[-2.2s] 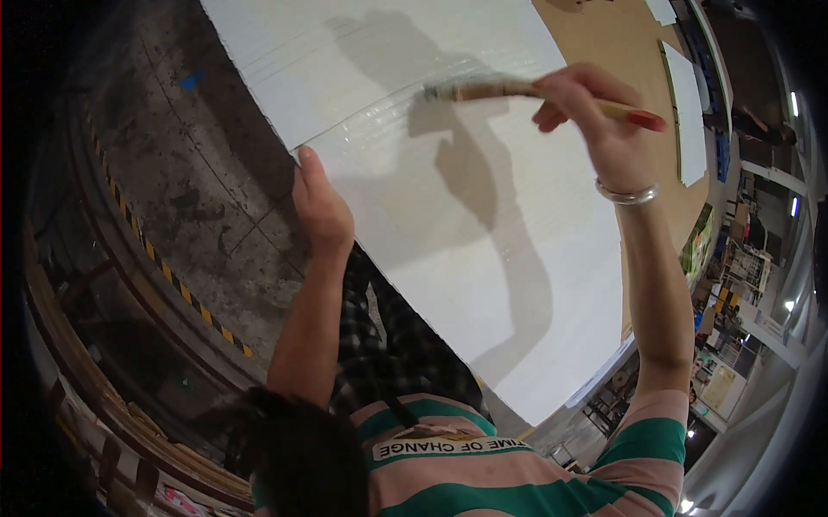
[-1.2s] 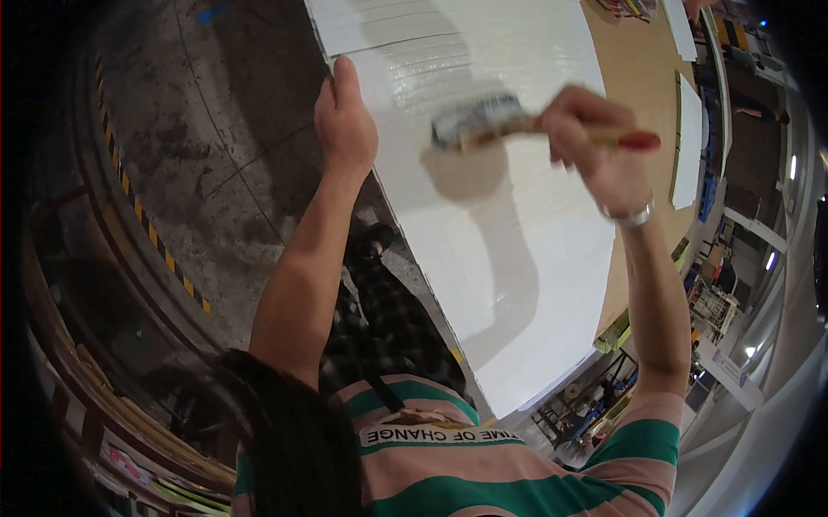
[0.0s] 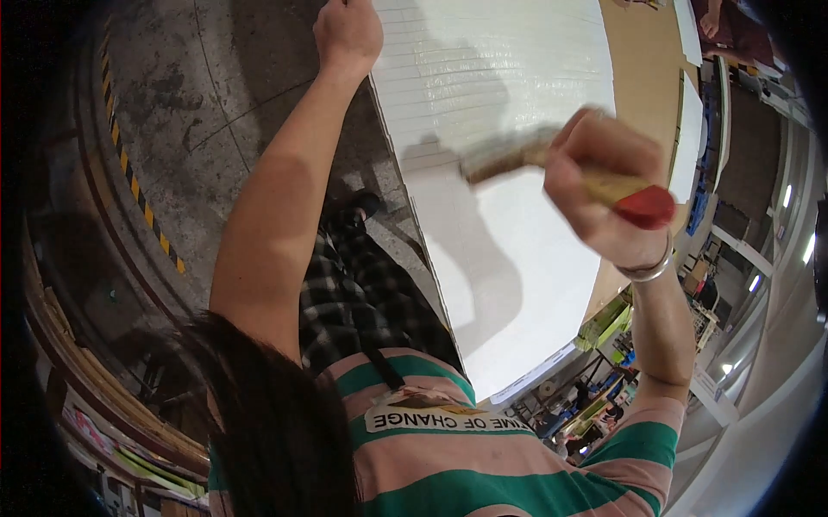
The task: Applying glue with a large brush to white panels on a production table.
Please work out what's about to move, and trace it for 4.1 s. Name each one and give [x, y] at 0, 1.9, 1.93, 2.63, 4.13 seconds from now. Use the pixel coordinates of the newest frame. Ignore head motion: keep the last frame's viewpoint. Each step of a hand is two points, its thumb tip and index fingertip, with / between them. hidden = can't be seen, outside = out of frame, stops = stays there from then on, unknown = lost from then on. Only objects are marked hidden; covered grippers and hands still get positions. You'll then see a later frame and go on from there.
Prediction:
wide brush with red-tipped wooden handle: [556, 168] [636, 195] [638, 174] [626, 298] [643, 301]
plastic-lined glue pot with handle: outside outside outside [659, 3] [614, 225]
right hand: [547, 166]/[577, 177] [654, 213]/[646, 210] [650, 192]/[645, 188] [650, 325]/[642, 321] [658, 312]/[650, 304]

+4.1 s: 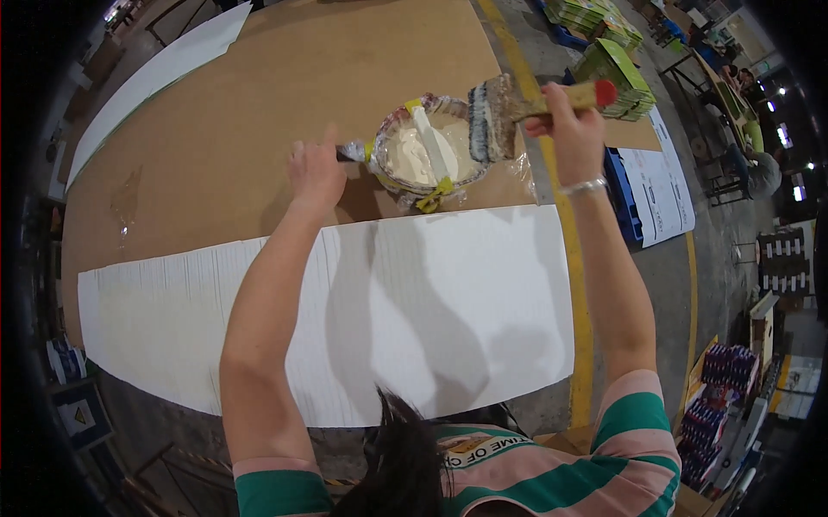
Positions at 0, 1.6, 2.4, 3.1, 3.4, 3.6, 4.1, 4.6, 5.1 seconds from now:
wide brush with red-tipped wooden handle: [533, 110] [528, 107] [273, 322] [309, 309] [323, 328] [325, 332] [249, 334] [268, 361] [235, 359]
plastic-lined glue pot with handle: [424, 150] [400, 179] stops
left hand: [334, 174]/[339, 150] [268, 436]/[265, 438] [258, 390]/[271, 383] [256, 394]/[271, 386] [258, 394]/[274, 386] stops
right hand: [552, 85]/[543, 92] [566, 94]/[549, 98] [273, 322]/[271, 314] [321, 315]/[321, 309] [318, 334]/[324, 323] [315, 331]/[322, 319] [253, 342]/[265, 336] [249, 358]/[260, 348] [225, 358]/[234, 352]

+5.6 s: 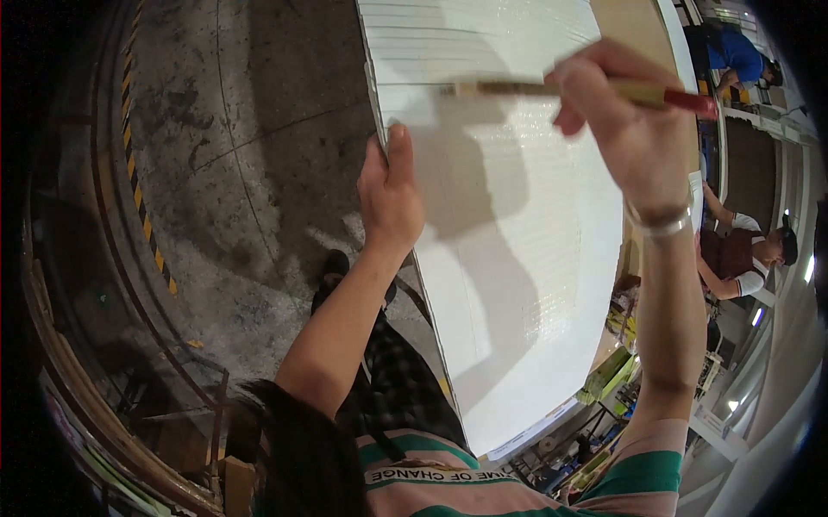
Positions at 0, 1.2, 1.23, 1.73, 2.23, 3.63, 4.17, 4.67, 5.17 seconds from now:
wide brush with red-tipped wooden handle: [563, 90] [540, 323] [549, 325] [550, 320] [557, 369] [652, 197] [634, 209] [651, 207] [623, 247]
left hand: [395, 124]/[403, 129] [384, 101]/[360, 114] [384, 102]/[359, 113] [383, 104]/[377, 107] [374, 109]/[375, 115] [350, 138]/[338, 134] [356, 127]/[340, 129] [328, 129]/[336, 124] [289, 130]/[333, 120]
right hand: [550, 81]/[557, 93] [540, 314]/[563, 316] [542, 326]/[564, 326] [548, 334]/[566, 340] [557, 371]/[568, 374] [654, 196]/[645, 204] [653, 201]/[641, 207] [659, 204]/[646, 205] [635, 247]/[627, 252]

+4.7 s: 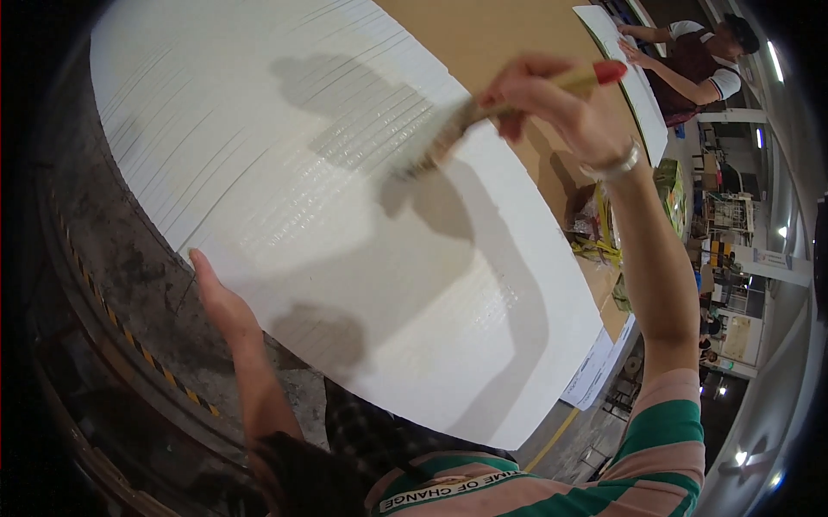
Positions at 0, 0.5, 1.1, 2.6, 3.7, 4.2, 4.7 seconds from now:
wide brush with red-tipped wooden handle: [498, 111] [503, 181] [569, 186] [548, 215] [402, 210] [394, 170] [322, 94]
left hand: [189, 260]/[205, 243] [183, 267]/[196, 245] [174, 264]/[186, 247] [177, 242]/[191, 234] [191, 237]/[216, 227] [210, 237]/[240, 230] [211, 242]/[240, 227]
right hand: [501, 100]/[493, 114] [516, 172]/[516, 183] [591, 193]/[567, 172] [572, 201]/[562, 214] [404, 206]/[425, 214] [401, 139]/[430, 166] [317, 68]/[339, 84]

